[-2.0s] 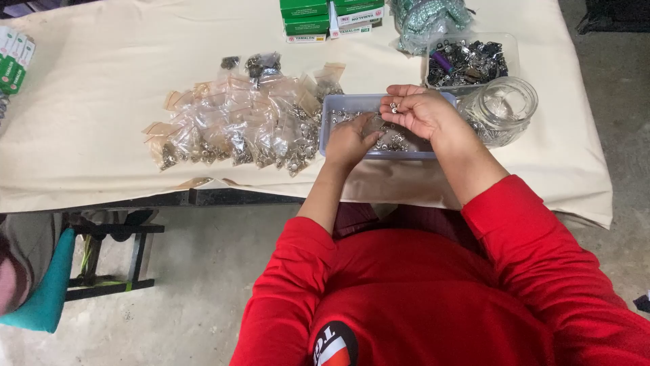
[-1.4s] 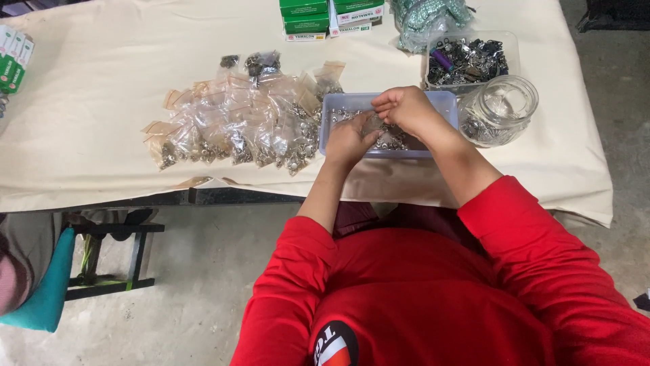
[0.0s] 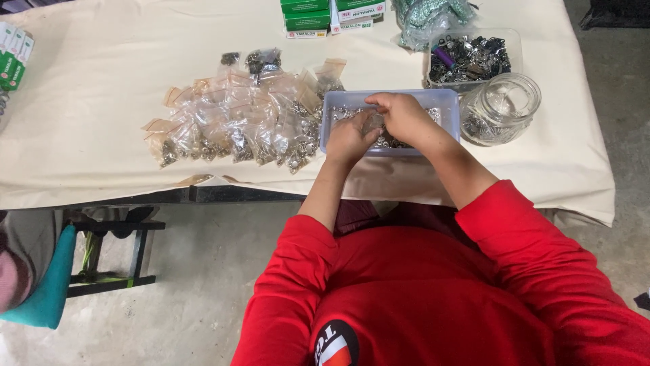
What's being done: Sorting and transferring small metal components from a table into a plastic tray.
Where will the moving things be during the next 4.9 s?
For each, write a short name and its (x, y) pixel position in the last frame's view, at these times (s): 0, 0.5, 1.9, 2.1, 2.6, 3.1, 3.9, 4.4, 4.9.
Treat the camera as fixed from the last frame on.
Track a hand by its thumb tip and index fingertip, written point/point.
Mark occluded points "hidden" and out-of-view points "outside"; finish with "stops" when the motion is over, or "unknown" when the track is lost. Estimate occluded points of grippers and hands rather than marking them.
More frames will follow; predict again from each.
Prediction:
small clear zip bag of metal parts: (371, 124) (373, 123) (309, 138) (315, 138) (317, 135) stops
left hand: (380, 131)/(375, 112) (382, 131)/(375, 111) (307, 134)/(305, 112) (311, 130)/(308, 108) (322, 138)/(312, 115) (314, 134)/(307, 106) (316, 131)/(309, 111) (275, 142)/(271, 134) (313, 145)/(303, 127)
right hand: (389, 113)/(366, 102) (390, 83)/(367, 82) (393, 150)/(394, 141) (397, 154)/(400, 148) stops

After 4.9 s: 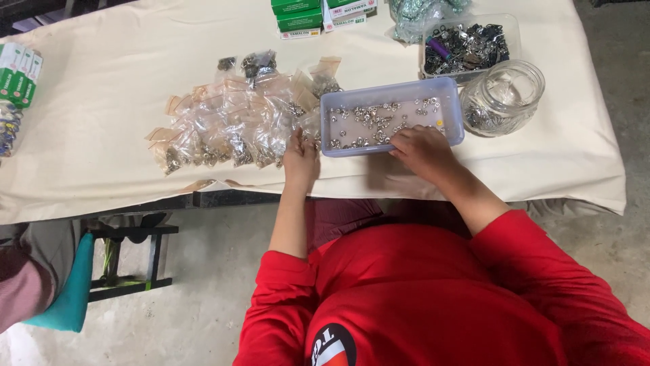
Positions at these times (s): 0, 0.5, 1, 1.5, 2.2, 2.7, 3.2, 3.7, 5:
small clear zip bag of metal parts: hidden (276, 142) (283, 120) (352, 140) (360, 159) (360, 196) (348, 175) (339, 117) (355, 120)
left hand: (309, 145)/(298, 128) (277, 138)/(267, 130) (274, 116)/(272, 115) (348, 135)/(339, 133) (370, 154)/(361, 150) (366, 191)/(380, 177) (355, 169)/(361, 155) (344, 105)/(336, 87) (363, 114)/(353, 97)
right hand: (395, 153)/(399, 148) (396, 154)/(400, 149) (395, 154)/(398, 148) (369, 134)/(360, 121) (364, 156)/(366, 151) (367, 192)/(369, 190) (384, 119)/(375, 113) (387, 128)/(381, 129) (387, 128)/(383, 107)

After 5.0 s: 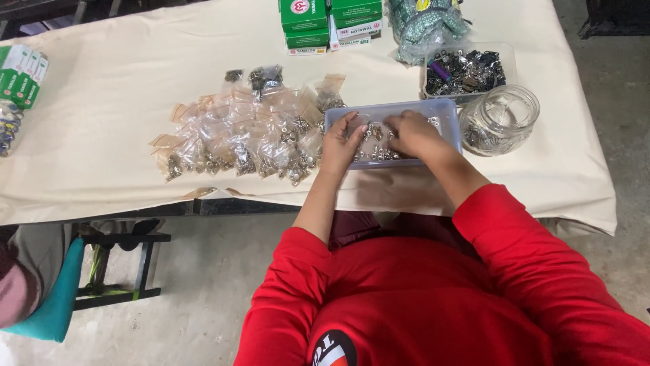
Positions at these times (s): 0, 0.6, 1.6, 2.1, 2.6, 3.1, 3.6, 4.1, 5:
small clear zip bag of metal parts: (359, 134) (363, 138) (370, 136) stops
handful of small silver metal parts: hidden hidden (408, 133) (396, 118) (394, 112) (398, 112) (397, 116) (388, 121) (387, 122)
left hand: (367, 128)/(358, 112) (373, 136)/(365, 120) (374, 140)/(370, 124) (379, 144)/(372, 123) stops
right hand: (389, 143)/(385, 123) (396, 152)/(393, 149) (400, 124)/(397, 117) (395, 122)/(385, 113) (391, 120)/(380, 111) (395, 120)/(386, 109) (394, 116)/(387, 106) (392, 127)/(380, 119) (387, 123)/(378, 116)

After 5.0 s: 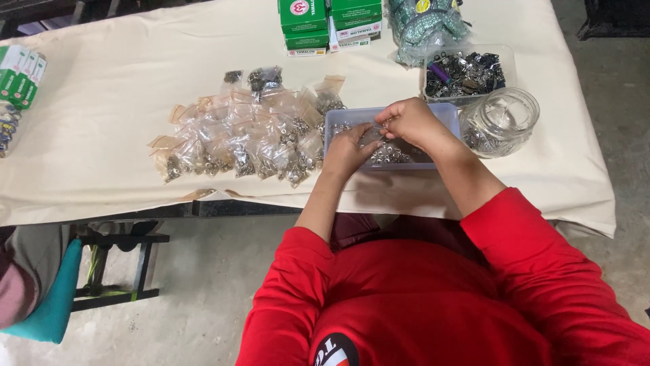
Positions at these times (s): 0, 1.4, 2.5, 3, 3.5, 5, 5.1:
small clear zip bag of metal parts: (372, 138) (371, 138) (371, 136) (371, 137) (360, 129) (303, 118) (304, 118)
left hand: (380, 145)/(372, 126) (378, 145)/(372, 125) (378, 144)/(372, 125) (378, 144)/(371, 125) (361, 118)/(359, 105) (289, 114)/(295, 103) (289, 118)/(291, 104)
right hand: (387, 125)/(377, 118) (393, 119)/(383, 108) (388, 125)/(370, 115) (383, 95)/(365, 99) (389, 144)/(395, 121) (423, 156)/(423, 139) (424, 156)/(422, 138)

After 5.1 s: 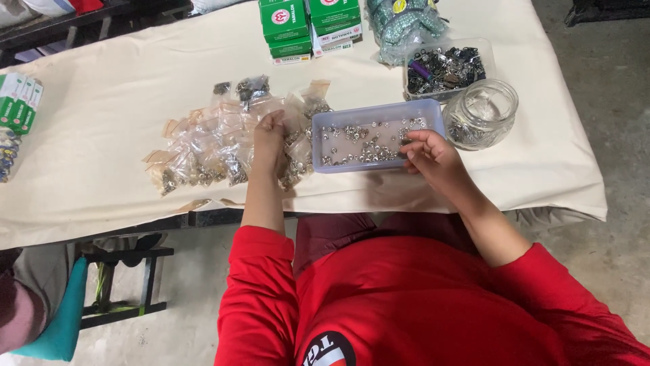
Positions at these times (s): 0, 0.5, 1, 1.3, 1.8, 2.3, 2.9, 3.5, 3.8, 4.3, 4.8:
small clear zip bag of metal parts: hidden hidden hidden hidden (256, 163) (335, 165) (364, 173) (365, 197) (362, 221) (362, 219) (343, 152)
left hand: (278, 125)/(279, 110) (241, 139)/(240, 128) (268, 171)/(265, 165) (273, 168)/(263, 158) (261, 163)/(260, 160) (325, 153)/(321, 145) (354, 172)/(354, 171) (367, 201)/(372, 182) (358, 227)/(367, 226) (375, 228)/(380, 214) (347, 150)/(349, 131)
right hand: (410, 153)/(408, 135) (408, 157)/(406, 140) (404, 164)/(399, 148) (407, 165)/(403, 148) (404, 168)/(399, 152) (371, 176)/(369, 150) (379, 166)/(370, 150) (374, 196)/(369, 196) (369, 220)/(368, 225) (369, 209)/(377, 216) (362, 136)/(351, 129)

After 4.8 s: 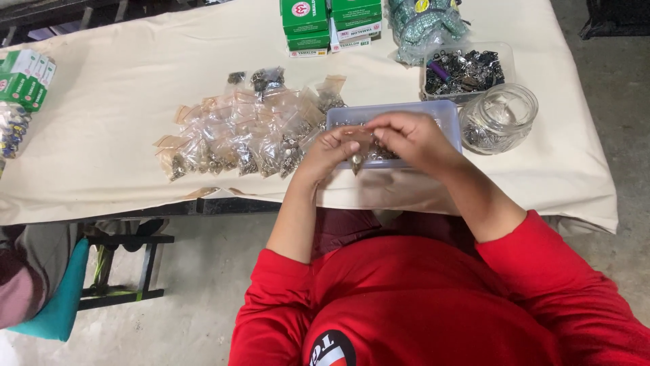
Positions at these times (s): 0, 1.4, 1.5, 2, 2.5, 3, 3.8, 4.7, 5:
small clear zip bag of metal parts: (357, 148) (359, 136) (363, 136) (366, 136) (367, 135) stops
handful of small silver metal parts: hidden hidden hidden hidden hidden (410, 130) (389, 116) (400, 118) hidden
left hand: (361, 146)/(364, 128) (367, 131)/(359, 115) (374, 134)/(367, 116) (375, 135)/(369, 119) (379, 142)/(373, 123) stops
right hand: (379, 133)/(368, 126) (393, 138)/(388, 142) (412, 128)/(407, 129) (394, 153)/(390, 138) (404, 142)/(399, 140) (411, 119)/(406, 113) (386, 122)/(375, 115) (393, 114)/(386, 105) (393, 119)/(381, 110)

